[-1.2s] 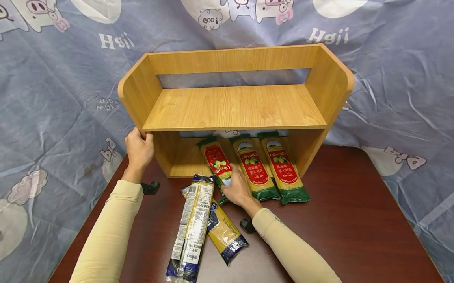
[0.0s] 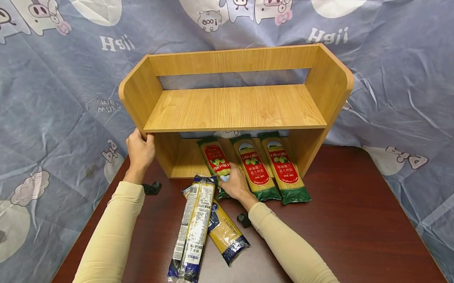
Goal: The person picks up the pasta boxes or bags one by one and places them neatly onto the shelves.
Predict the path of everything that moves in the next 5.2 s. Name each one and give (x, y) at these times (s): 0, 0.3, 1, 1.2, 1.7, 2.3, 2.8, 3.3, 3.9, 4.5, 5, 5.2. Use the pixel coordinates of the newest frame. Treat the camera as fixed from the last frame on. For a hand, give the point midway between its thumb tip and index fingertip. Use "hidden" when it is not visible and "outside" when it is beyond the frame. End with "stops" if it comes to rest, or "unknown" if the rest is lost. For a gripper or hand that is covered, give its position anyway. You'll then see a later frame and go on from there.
right hand: (230, 171) (230, 171) (225, 171) (223, 172) (224, 177) (225, 196) (213, 226) (208, 244) (200, 248) (191, 255) (175, 262) (177, 266)

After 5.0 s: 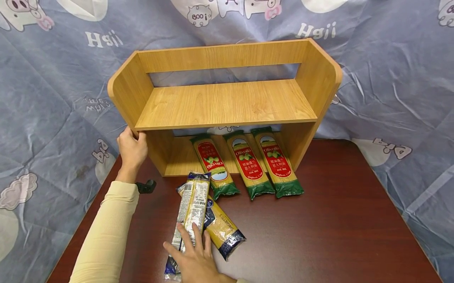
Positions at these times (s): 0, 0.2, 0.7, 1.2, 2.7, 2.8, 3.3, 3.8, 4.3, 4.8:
right hand: (171, 260) (174, 263) (188, 261) (199, 241) (209, 236) stops

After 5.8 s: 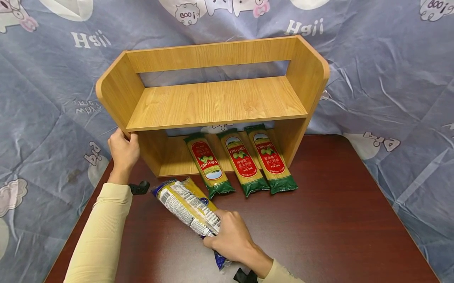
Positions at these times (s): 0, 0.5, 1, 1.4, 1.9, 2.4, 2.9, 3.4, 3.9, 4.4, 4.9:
blue spaghetti bag with white label: (196, 217) (205, 209) (217, 197) (229, 184) (244, 172) (249, 173) (263, 148) (275, 124) (281, 106) (284, 100) (280, 99)
right hand: (212, 230) (221, 221) (237, 210) (250, 196) (264, 185) (268, 187) (284, 165) (295, 139) (297, 120) (298, 113) (293, 111)

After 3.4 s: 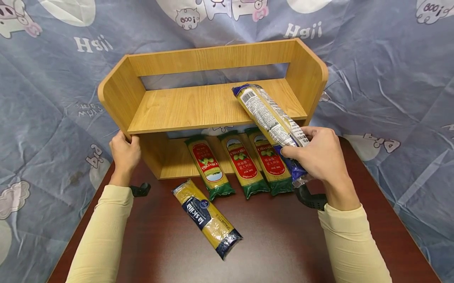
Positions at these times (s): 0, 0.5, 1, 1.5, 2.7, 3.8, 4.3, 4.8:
blue spaghetti bag with white label: (275, 126) (281, 108) (283, 102) (279, 101) (280, 105) stops
right hand: (294, 141) (296, 122) (297, 115) (292, 113) (288, 112) (297, 145) (272, 176) (244, 199)

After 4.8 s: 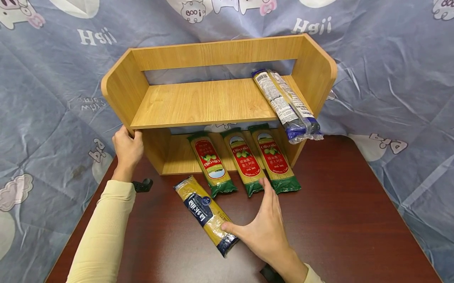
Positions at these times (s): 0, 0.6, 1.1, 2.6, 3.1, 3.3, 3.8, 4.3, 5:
yellow and navy La Sicilia spaghetti bag: (208, 215) (208, 215) (208, 215) (208, 213) (208, 213) (208, 213) (209, 215) (208, 221) (219, 202)
right hand: (248, 198) (228, 216) (224, 221) (221, 225) (223, 226) (223, 225) (224, 226) (224, 230) (237, 211)

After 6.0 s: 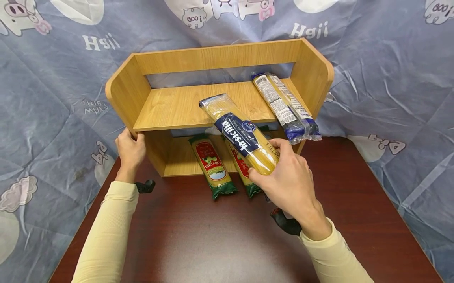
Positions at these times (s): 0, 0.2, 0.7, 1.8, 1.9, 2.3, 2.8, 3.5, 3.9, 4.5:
yellow and navy La Sicilia spaghetti bag: (244, 141) (246, 130) (244, 111) (241, 102) (239, 102) (235, 101) stops
right hand: (267, 156) (269, 143) (266, 126) (256, 115) (255, 114) (250, 114) (244, 110) (242, 108) (245, 102) (252, 123)

